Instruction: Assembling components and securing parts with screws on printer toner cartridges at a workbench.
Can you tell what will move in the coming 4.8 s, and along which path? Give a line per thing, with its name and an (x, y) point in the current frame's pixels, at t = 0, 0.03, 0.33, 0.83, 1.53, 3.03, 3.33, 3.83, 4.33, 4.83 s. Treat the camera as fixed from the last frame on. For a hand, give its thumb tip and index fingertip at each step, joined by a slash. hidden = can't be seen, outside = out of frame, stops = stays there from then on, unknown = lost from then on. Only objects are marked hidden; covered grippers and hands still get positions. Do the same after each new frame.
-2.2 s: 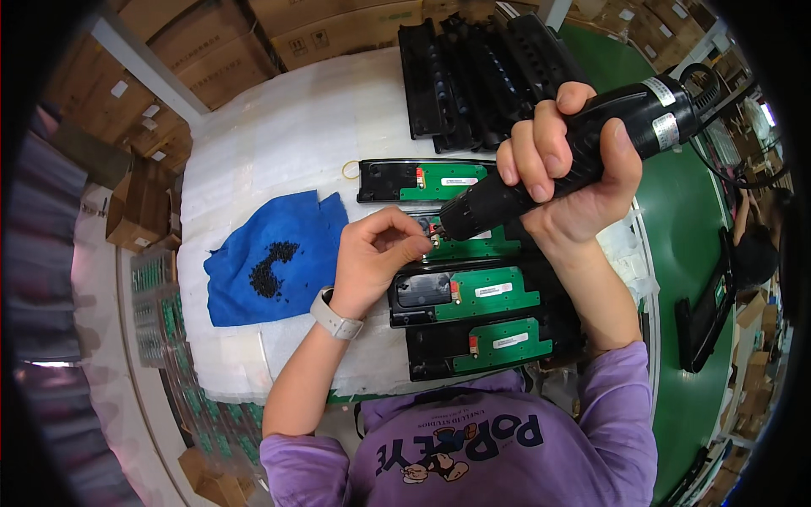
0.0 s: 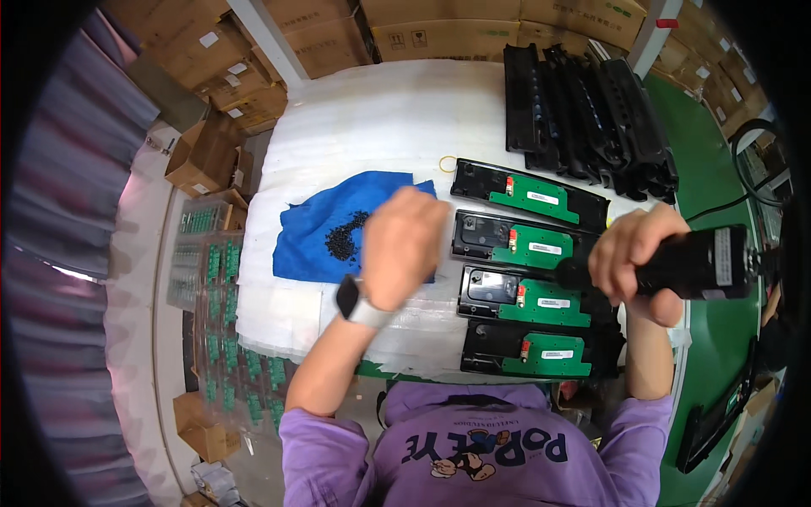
black electric screwdriver: (665, 265) (669, 271) (670, 268) (688, 224) (692, 185) (636, 182) (626, 189) (609, 236) (665, 194) (656, 192)
pinch of small black screws: hidden hidden (374, 221) (361, 218) hidden hidden (467, 224) (477, 231) (488, 239) (485, 245)
left hand: (448, 227)/(449, 217) (424, 216)/(423, 206) (376, 232)/(372, 217) (359, 204)/(362, 208) (520, 230)/(525, 237) (496, 221)/(502, 225) (498, 222)/(502, 215) (495, 215)/(499, 207) (514, 245)/(518, 236) (518, 258)/(519, 245)
right hand: (659, 325)/(639, 249) (672, 334)/(652, 256) (682, 311)/(657, 250) (703, 265)/(669, 196) (739, 202)/(683, 142) (592, 206)/(586, 181) (576, 216)/(572, 185) (543, 260)/(557, 233) (716, 200)/(675, 155) (688, 168)/(657, 145)

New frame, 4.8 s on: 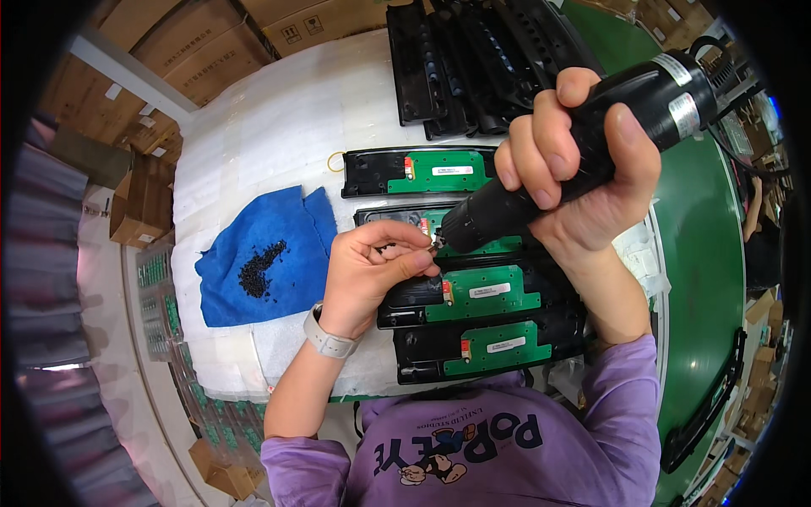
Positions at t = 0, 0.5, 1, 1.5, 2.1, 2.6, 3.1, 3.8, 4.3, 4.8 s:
black electric screwdriver: (583, 150) (558, 138) (568, 115) (560, 113) (543, 128) (587, 139) (577, 146) (605, 163) (595, 171) (655, 210)
pinch of small black screws: (385, 251) (395, 257) (355, 233) (355, 230) (355, 226) (385, 248) (389, 250) hidden hidden hidden
left hand: (427, 256)/(427, 240) (435, 270)/(438, 257) (396, 222)/(396, 217) (378, 208)/(388, 209) (386, 217)/(387, 206) (423, 244)/(426, 236) (426, 254)/(425, 238) (353, 201)/(374, 202) (368, 208)/(377, 204) (447, 257)/(453, 266)
right hand: (631, 106)/(573, 79) (583, 73)/(538, 82) (552, 98)/(506, 96) (494, 140)/(483, 114) (457, 186)/(466, 158) (651, 90)/(593, 65) (621, 92)/(570, 81) (541, 205)/(537, 166) (502, 205)/(519, 178) (727, 209)/(684, 154)

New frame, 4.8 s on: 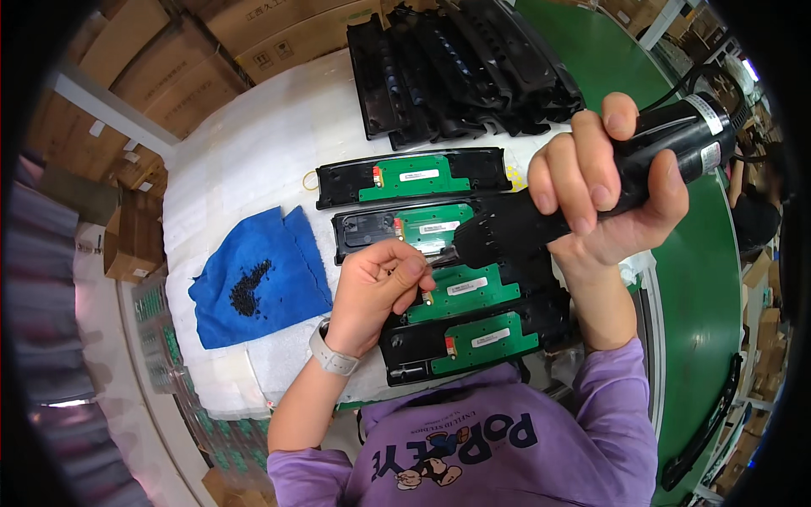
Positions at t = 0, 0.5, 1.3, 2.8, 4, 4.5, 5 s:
black electric screwdriver: (602, 177) (585, 185) (583, 206) (605, 202) (572, 118) (537, 115) (584, 145)
left hand: (419, 258)/(426, 266) (429, 279)/(429, 277) (320, 216)/(333, 205) (428, 264)/(430, 264) (328, 223)/(339, 211) (361, 224)/(373, 216) (375, 234)/(388, 240)
right hand: (681, 161)/(621, 115) (644, 171)/(584, 135) (504, 249)/(503, 205) (693, 210)/(633, 150) (528, 125)/(511, 105) (474, 137)/(480, 127) (598, 129)/(554, 105)

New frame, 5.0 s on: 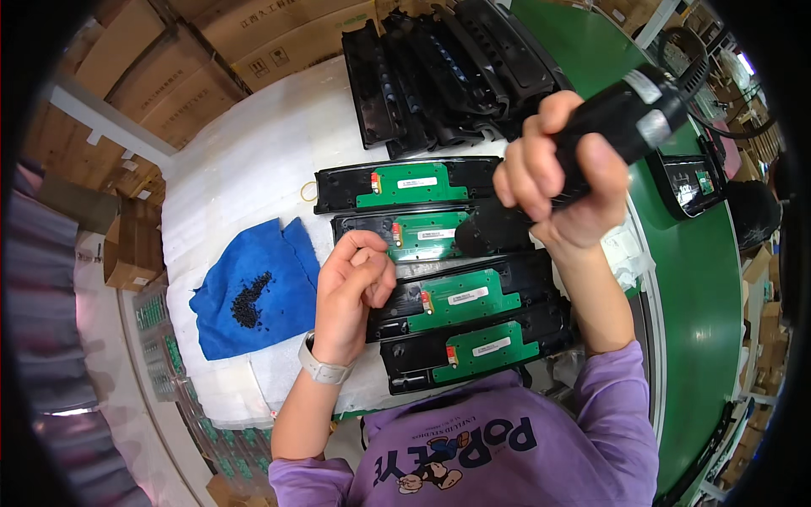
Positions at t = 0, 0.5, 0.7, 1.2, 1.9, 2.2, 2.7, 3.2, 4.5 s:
black electric screwdriver: (583, 155) (585, 191) (576, 187) (539, 152) (419, 176) (393, 221) (456, 164) (540, 186) (612, 186)
black plastic panel with green circuit board: (431, 234) (431, 234) (431, 234) (431, 234) (411, 244) (354, 238) (430, 243) (416, 236) (434, 234)
left hand: (373, 245)/(387, 251) (422, 282)/(431, 272) (425, 285)/(430, 274) (394, 269)/(403, 254) (314, 219)/(331, 209) (317, 219)/(330, 218) (347, 227)/(354, 228) (391, 250)/(400, 255) (361, 234)/(357, 238)
right hand: (597, 139)/(552, 114) (642, 179)/(582, 143) (629, 178)/(569, 146) (602, 80)/(549, 76) (355, 215)/(362, 178) (338, 278)/(327, 257) (458, 195)/(394, 149) (647, 151)/(550, 99) (562, 208)/(552, 178)

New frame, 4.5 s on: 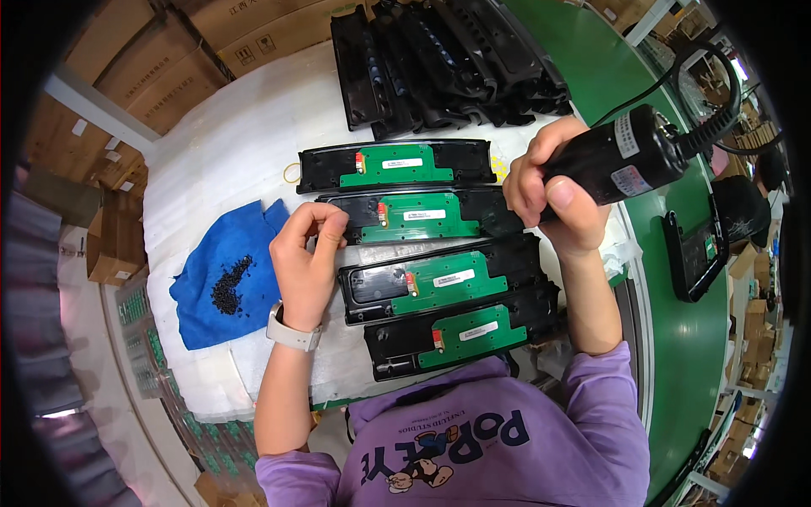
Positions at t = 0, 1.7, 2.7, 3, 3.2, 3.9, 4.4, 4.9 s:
black electric screwdriver: (602, 162) (573, 199) (601, 203) (585, 214) (591, 240) (651, 252) (621, 242) (606, 241)
left hand: (343, 215)/(340, 220) (417, 288)/(422, 274) (441, 320)/(446, 288) (442, 313)/(444, 290) (442, 313)/(443, 293) (447, 361)/(468, 343) (436, 358)/(454, 331) (233, 281)/(229, 278)
right hand: (552, 182)/(541, 155) (647, 188)/(578, 141) (537, 229)/(535, 197) (482, 257)/(509, 227) (491, 287)/(507, 232) (725, 288)/(708, 223) (701, 250)/(677, 202) (684, 265)/(650, 201)

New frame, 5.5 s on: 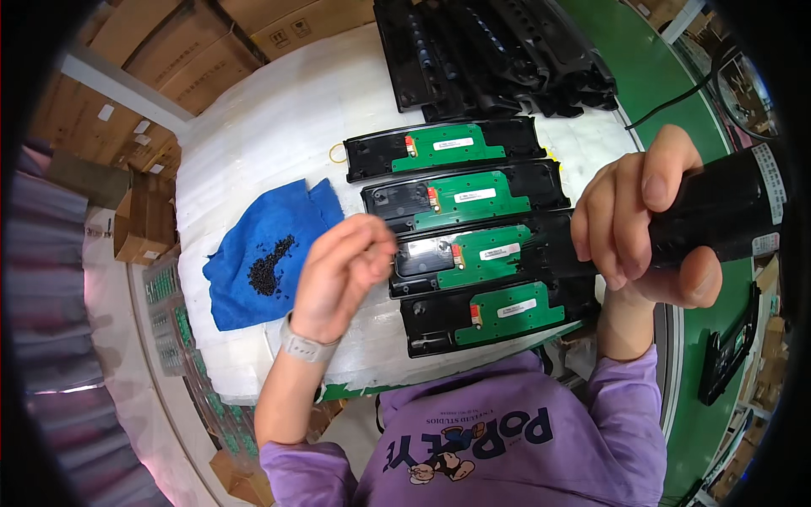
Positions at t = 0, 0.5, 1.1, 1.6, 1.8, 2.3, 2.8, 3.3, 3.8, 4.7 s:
black electric screwdriver: (665, 222) (642, 213) (633, 196) (626, 164) (616, 168) (603, 173) (599, 185) (612, 152) (601, 144) (558, 186)
left hand: (365, 227)/(385, 233) (446, 254)/(457, 246) (451, 266)/(459, 252) (425, 234)/(436, 235) (425, 232)/(433, 227) (428, 233)/(442, 238) (439, 242)/(445, 243) (445, 255)/(452, 247) (421, 228)/(430, 221) (417, 236)/(423, 224)
right hand: (704, 271)/(656, 180) (727, 284)/(674, 165) (708, 234)/(638, 147) (675, 163)/(602, 116) (566, 208)/(556, 159) (509, 213)/(526, 177) (503, 224)/(514, 201) (677, 133)/(607, 93) (598, 125)/(536, 110) (465, 242)/(474, 210)

